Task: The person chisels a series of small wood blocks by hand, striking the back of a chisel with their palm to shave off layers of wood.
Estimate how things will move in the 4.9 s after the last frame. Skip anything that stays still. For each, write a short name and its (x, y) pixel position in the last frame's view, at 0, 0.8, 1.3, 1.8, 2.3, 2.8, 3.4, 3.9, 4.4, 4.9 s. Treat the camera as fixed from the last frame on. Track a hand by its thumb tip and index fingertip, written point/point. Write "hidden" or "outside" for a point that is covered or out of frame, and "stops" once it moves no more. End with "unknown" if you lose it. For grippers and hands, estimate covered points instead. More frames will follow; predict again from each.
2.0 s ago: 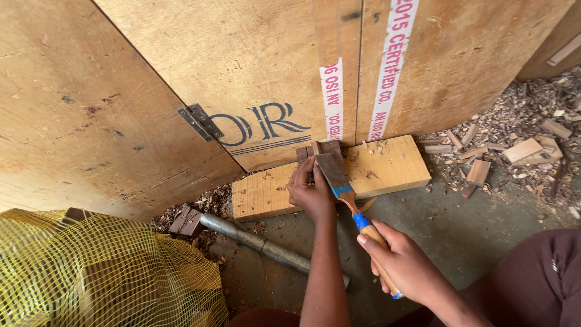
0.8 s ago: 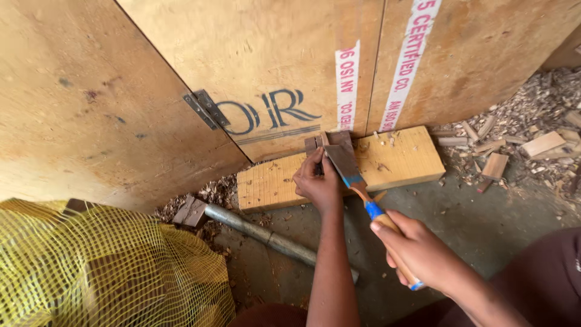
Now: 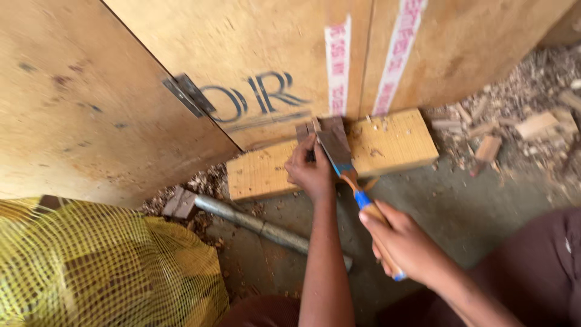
wide chisel with wooden handle and blue tape: (359, 193) (349, 175) (377, 190) (367, 194) (362, 182) (365, 184) (369, 185) (355, 180) (359, 180) (352, 172)
left hand: (315, 140)/(313, 134) (318, 141)/(315, 134) (319, 141)/(313, 133) (321, 142)/(313, 135) (322, 139)/(288, 134) (325, 140)/(282, 130) stops
right hand: (361, 211)/(364, 223) (354, 200)/(359, 208) (381, 210)/(379, 217) (369, 218)/(367, 202) (366, 208)/(377, 185) (363, 210)/(372, 200) (370, 212)/(377, 206) (354, 205)/(367, 192) (361, 207)/(369, 188) (356, 200)/(367, 186)

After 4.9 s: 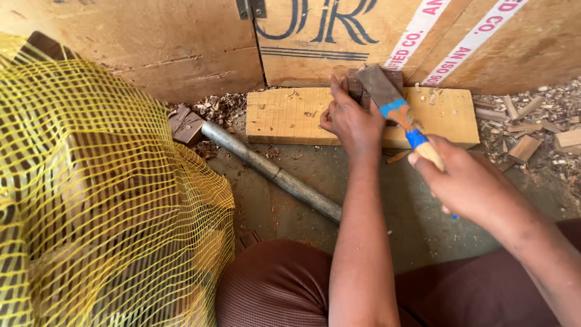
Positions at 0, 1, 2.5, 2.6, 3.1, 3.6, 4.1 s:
wide chisel with wooden handle and blue tape: (411, 133) (402, 115) (493, 151) (491, 152) (488, 153) (483, 153) (478, 157)
small light wood piece: (364, 71) (364, 74) (399, 79) (399, 79) (385, 76) (388, 78) (381, 77)
left hand: (374, 101)/(330, 80) (368, 93)/(316, 69) (391, 96)/(388, 89) (395, 97)/(388, 84) (385, 91)/(375, 87) (396, 96)/(375, 79) (377, 93)/(350, 71)
right hand: (413, 162)/(419, 152) (414, 122)/(397, 137) (493, 171)/(475, 177) (491, 171)/(474, 179) (487, 170)/(473, 183) (483, 173)/(470, 182) (477, 182)/(463, 183)

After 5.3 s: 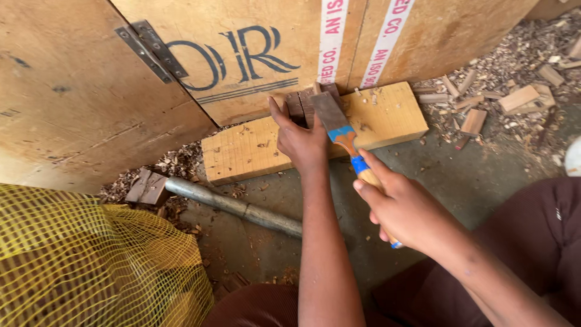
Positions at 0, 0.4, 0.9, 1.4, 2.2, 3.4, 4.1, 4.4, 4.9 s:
wide chisel with wooden handle and blue tape: (357, 158) (385, 163) (402, 159) (391, 164) (383, 164) (389, 156) (379, 151) (380, 150) (375, 140)
left hand: (319, 109)/(268, 96) (326, 107)/(306, 88) (331, 109)/(326, 92) (326, 108)/(320, 94) (327, 107)/(292, 94) (328, 107)/(318, 102) (325, 108)/(319, 105) (327, 107)/(319, 104) (329, 111)/(322, 106)
right hand: (354, 186)/(362, 150) (393, 196)/(392, 159) (409, 196)/(407, 152) (397, 198)/(394, 159) (385, 196)/(388, 160) (403, 181)/(394, 152) (393, 177)/(386, 150) (394, 177)/(388, 150) (388, 169)/(385, 143)

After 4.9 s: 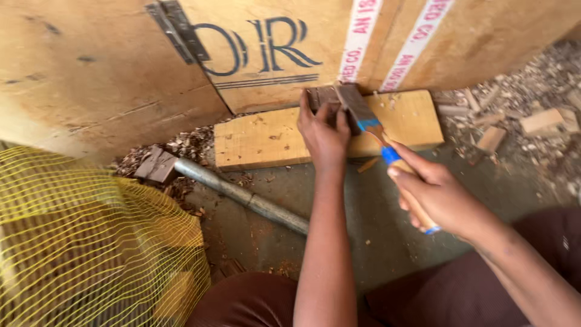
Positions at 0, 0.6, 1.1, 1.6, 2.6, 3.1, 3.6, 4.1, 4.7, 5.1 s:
wide chisel with wooden handle and blue tape: (387, 149) (374, 145) (390, 163) (393, 159) (414, 151) (396, 160) (407, 149) (395, 163) (386, 164) (398, 166)
left hand: (344, 116)/(338, 111) (341, 116)/(335, 108) (339, 114)/(332, 109) (339, 114)/(332, 109) (336, 111)/(331, 101) (337, 112)/(333, 103) (344, 113)/(342, 100) (343, 116)/(307, 87) (339, 111)/(298, 98) (351, 113)/(311, 89)
right hand: (397, 179)/(396, 154) (384, 170)/(384, 147) (396, 182)/(393, 154) (399, 177)/(392, 148) (419, 187)/(414, 148) (403, 198)/(399, 155) (412, 189)/(409, 147) (404, 201)/(399, 160) (385, 193)/(388, 157) (405, 197)/(402, 161)

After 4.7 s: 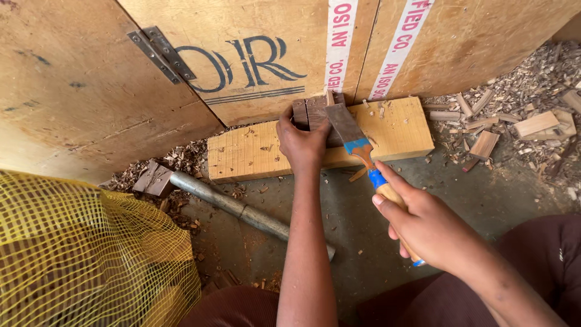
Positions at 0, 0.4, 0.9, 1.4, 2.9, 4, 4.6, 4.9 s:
wide chisel with wooden handle and blue tape: (373, 172) (387, 173) (395, 170) (389, 175) (361, 171) (365, 164) (368, 175) (365, 176)
small light wood piece: (330, 100) (332, 103) (331, 103) (328, 103) (326, 105) (326, 102) (326, 103) (326, 111)
left hand: (328, 118)/(288, 107) (340, 120)/(299, 98) (342, 121)/(325, 111) (337, 121)/(325, 112) (327, 121)/(295, 122) stops
right hand: (372, 202)/(376, 164) (394, 205)/(392, 168) (406, 206)/(404, 169) (399, 212)/(397, 172) (357, 200)/(364, 165) (366, 196)/(372, 164) (364, 200)/(370, 167) (360, 193)/(365, 161)

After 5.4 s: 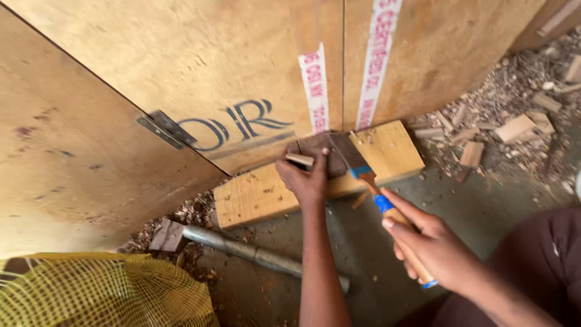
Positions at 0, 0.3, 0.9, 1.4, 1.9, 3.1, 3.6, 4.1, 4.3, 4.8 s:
wide chisel with wooden handle and blue tape: (379, 197) (394, 193) (412, 200) stops
small light wood piece: (300, 159) (290, 162) (411, 231) (426, 244) (425, 238) (424, 221) (428, 222) (411, 215) (399, 214) (318, 165)
left hand: (326, 154)/(289, 153) (299, 158)/(289, 158) (428, 239)/(436, 237) (449, 251)/(445, 255) (447, 247)/(437, 253) (437, 234)/(414, 197) (447, 235)/(431, 202) (405, 229)/(390, 207) (390, 219)/(377, 197) (335, 156)/(322, 147)
right hand: (387, 225)/(384, 191) (394, 222)/(397, 189) (429, 235)/(401, 213) (469, 197)/(419, 200) (439, 219)/(413, 222) (442, 213)/(419, 195) (445, 211)/(426, 199) (441, 219)/(432, 211) (419, 235)/(416, 228) (409, 201)/(401, 186)

